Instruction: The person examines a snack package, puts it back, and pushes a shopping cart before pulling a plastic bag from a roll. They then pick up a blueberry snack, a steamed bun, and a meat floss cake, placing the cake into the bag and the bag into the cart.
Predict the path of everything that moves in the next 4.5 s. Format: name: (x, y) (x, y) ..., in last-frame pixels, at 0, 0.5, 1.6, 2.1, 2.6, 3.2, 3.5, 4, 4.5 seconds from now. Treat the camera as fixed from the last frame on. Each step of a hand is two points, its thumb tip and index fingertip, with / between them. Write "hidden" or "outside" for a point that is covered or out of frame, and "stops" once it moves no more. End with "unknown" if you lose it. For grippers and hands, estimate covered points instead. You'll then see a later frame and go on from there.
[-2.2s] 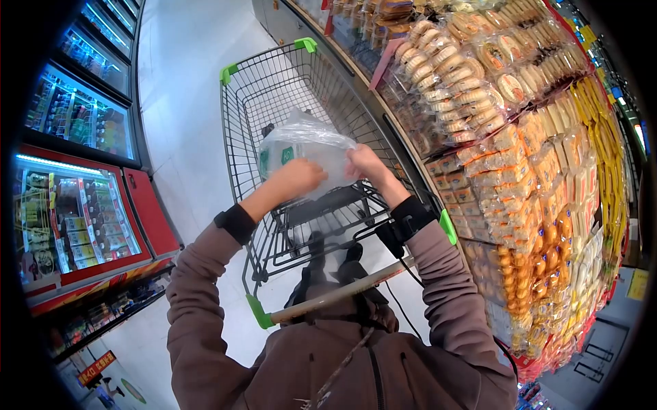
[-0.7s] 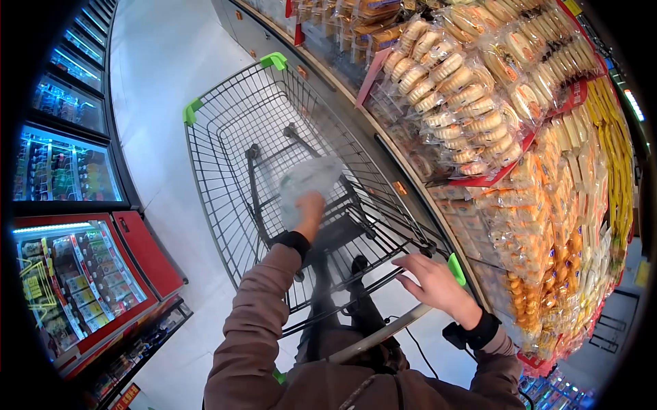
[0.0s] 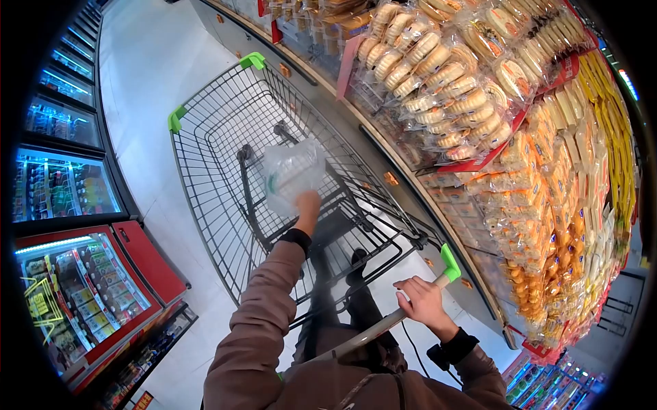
wire shopping cart with green corners: (293, 193) (305, 194) (398, 297) (436, 309) (444, 305) (454, 293) (461, 287) (459, 280) (460, 286)
clear plastic bag with green print: (294, 176) (311, 191) (330, 199) (330, 199) (330, 199) (330, 199) (330, 199) (330, 199) hidden
left hand: (313, 201)/(312, 201) (323, 217)/(323, 216) (365, 340)/(375, 325) (409, 319)/(406, 306) (418, 312)/(408, 312) (436, 296)/(425, 297) (440, 293)/(431, 289) (444, 288)/(432, 284) (445, 287)/(432, 286)
right hand: (399, 294)/(400, 286) (404, 291)/(403, 285) (416, 298)/(422, 297) (434, 310)/(439, 299) (434, 303)/(440, 293) (448, 286)/(452, 273) (455, 282)/(458, 269) (559, 319)/(564, 313) (570, 312)/(578, 307)

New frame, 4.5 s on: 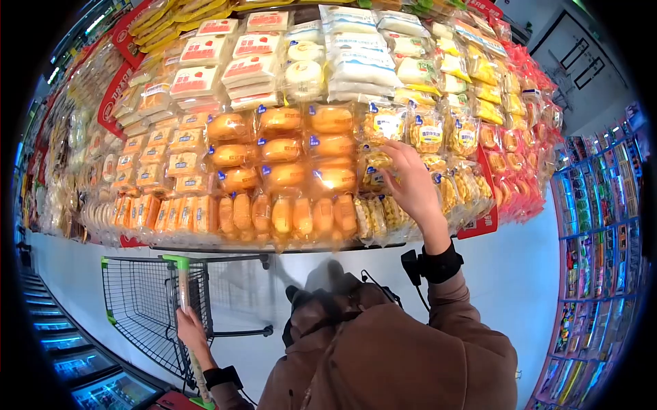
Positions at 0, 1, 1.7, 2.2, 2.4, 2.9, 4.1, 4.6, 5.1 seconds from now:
yellow waffle in clear wrapper: (464, 136) (464, 136) (468, 127) (445, 215) (370, 249) (355, 248) (261, 272) (148, 260) (173, 265)
left hand: (188, 309)/(186, 314) (303, 251)/(298, 231) (328, 258)/(328, 239) (351, 271)/(337, 220) (380, 276)/(360, 224) (342, 263)/(327, 237) (187, 321)/(180, 302) (117, 309)/(118, 309) (160, 290)/(158, 296)
right hand: (386, 169)/(386, 148) (476, 116)/(473, 102) (485, 115)/(484, 113) (497, 205)/(501, 197) (394, 240)/(399, 233) (372, 236)/(369, 198) (218, 307)/(205, 275) (105, 292)/(99, 277) (140, 280)/(139, 272)

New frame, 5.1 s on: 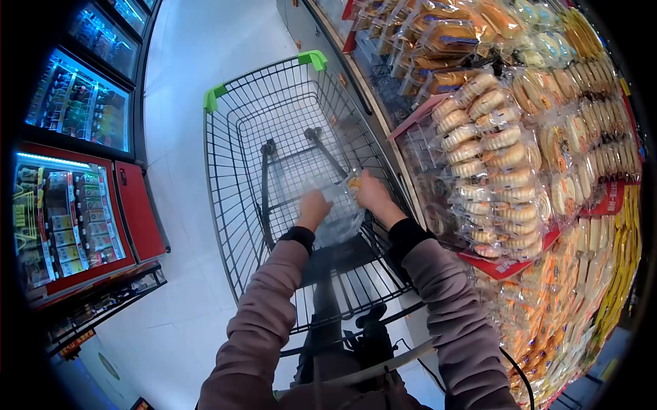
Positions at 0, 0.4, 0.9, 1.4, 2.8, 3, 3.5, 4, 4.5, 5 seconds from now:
wire shopping cart with green corners: (303, 195) (303, 195) (303, 195) (303, 195) (303, 195) (303, 195) (303, 195) (304, 222) (308, 213) (315, 211)
clear plastic bag with green print: (334, 208) (332, 211) (325, 211) (318, 212) (343, 225) stops
yellow waffle in clear wrapper: (355, 183) (353, 216) (324, 215) (324, 215) (324, 215) hidden hidden hidden hidden hidden
left hand: (335, 204)/(317, 195) (326, 200)/(319, 198) (313, 202)/(307, 197) (298, 202)/(291, 201) (332, 208)/(317, 196) (327, 210)/(324, 200) (429, 285)/(432, 266) (411, 371)/(409, 359) (432, 357)/(415, 349) (433, 358)/(414, 355)
right hand: (355, 189)/(362, 175) (351, 204)/(358, 199) (343, 202)/(356, 198) (338, 211)/(342, 212) (352, 220)/(356, 217) (358, 237)/(356, 229) (491, 406)/(496, 397) (474, 406)/(476, 401) (471, 405)/(471, 400) (463, 402)/(464, 398)

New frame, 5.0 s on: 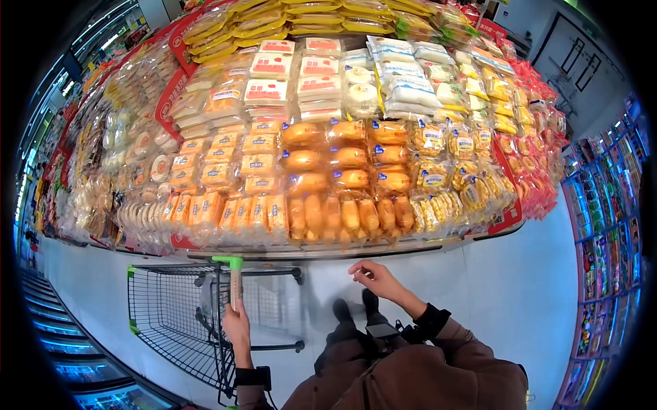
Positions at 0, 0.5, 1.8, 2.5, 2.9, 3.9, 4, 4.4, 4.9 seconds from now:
wire shopping cart with green corners: (187, 313) (189, 316) (213, 322) (227, 322) (231, 322) (237, 320) (238, 322) (242, 322) (246, 323)
left hand: (239, 301)/(236, 312) (239, 302)/(235, 311) (260, 309)/(244, 316) (277, 309)/(258, 317) (277, 311)/(258, 316) (272, 304)/(255, 307) stops
right hand: (356, 276)/(353, 272) (389, 267)/(383, 263) (505, 228)/(500, 223) (523, 219)/(520, 215) (554, 208)/(553, 204) (555, 206)/(557, 201) (555, 206)/(556, 201) (552, 205)/(554, 199) (551, 204)/(551, 198)

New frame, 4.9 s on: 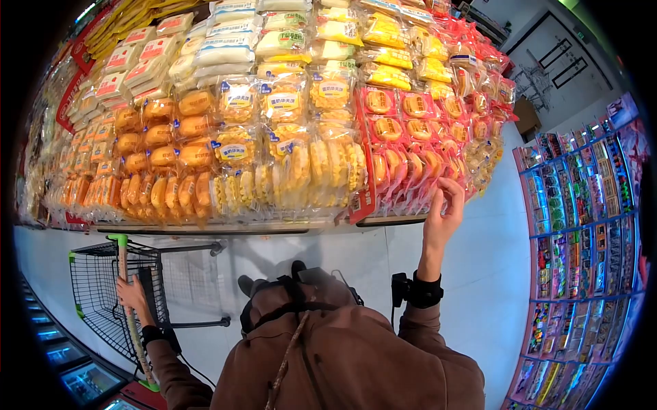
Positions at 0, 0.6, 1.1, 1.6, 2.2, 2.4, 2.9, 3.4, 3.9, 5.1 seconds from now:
meat floss cake in red wrapper: (452, 167) (452, 167) (452, 167) (452, 167) (453, 168) (454, 168) (453, 151) (327, 220) (310, 226) (273, 233)
left hand: (132, 276)/(118, 277) (129, 273)/(116, 272) (186, 228)/(179, 210) (244, 231)/(243, 213) (246, 241)/(246, 226) (248, 242)/(247, 225) (248, 240)/(249, 221) (285, 248)/(281, 195) (275, 237)/(281, 204) (244, 250)/(242, 224)
right hand: (440, 190)/(441, 181) (439, 191)/(441, 182) (440, 196)/(444, 187) (450, 172)/(461, 165) (441, 167)/(450, 169) (445, 165)/(450, 168) (485, 168)/(479, 173) (359, 206)/(360, 213) (336, 200)/(341, 211) (292, 234)/(282, 209)

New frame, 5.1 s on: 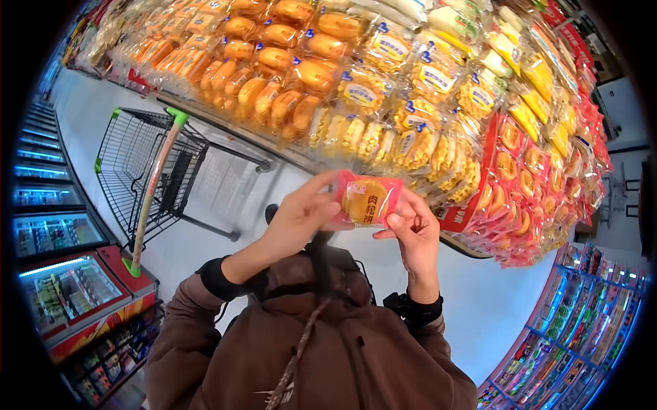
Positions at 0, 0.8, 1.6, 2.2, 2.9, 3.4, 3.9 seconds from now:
wire shopping cart with green corners: (142, 172) (142, 172) (142, 172) (142, 172) (142, 172) (141, 162) (143, 155)
meat floss cake in red wrapper: (366, 201) (222, 203) (133, 236) (118, 217) (78, 182) (132, 138) (170, 151)
left hand: (335, 204)/(343, 175) (191, 214)/(202, 188) (121, 251)/(120, 224) (112, 226)/(111, 211) (77, 183)/(76, 178) (133, 139)/(129, 135) (172, 150)/(172, 149)
right hand: (391, 216)/(394, 184) (241, 207)/(239, 178) (139, 237)/(138, 217) (123, 211)/(120, 197) (119, 149)/(119, 149) (121, 124)/(122, 126) (123, 123)/(125, 125)

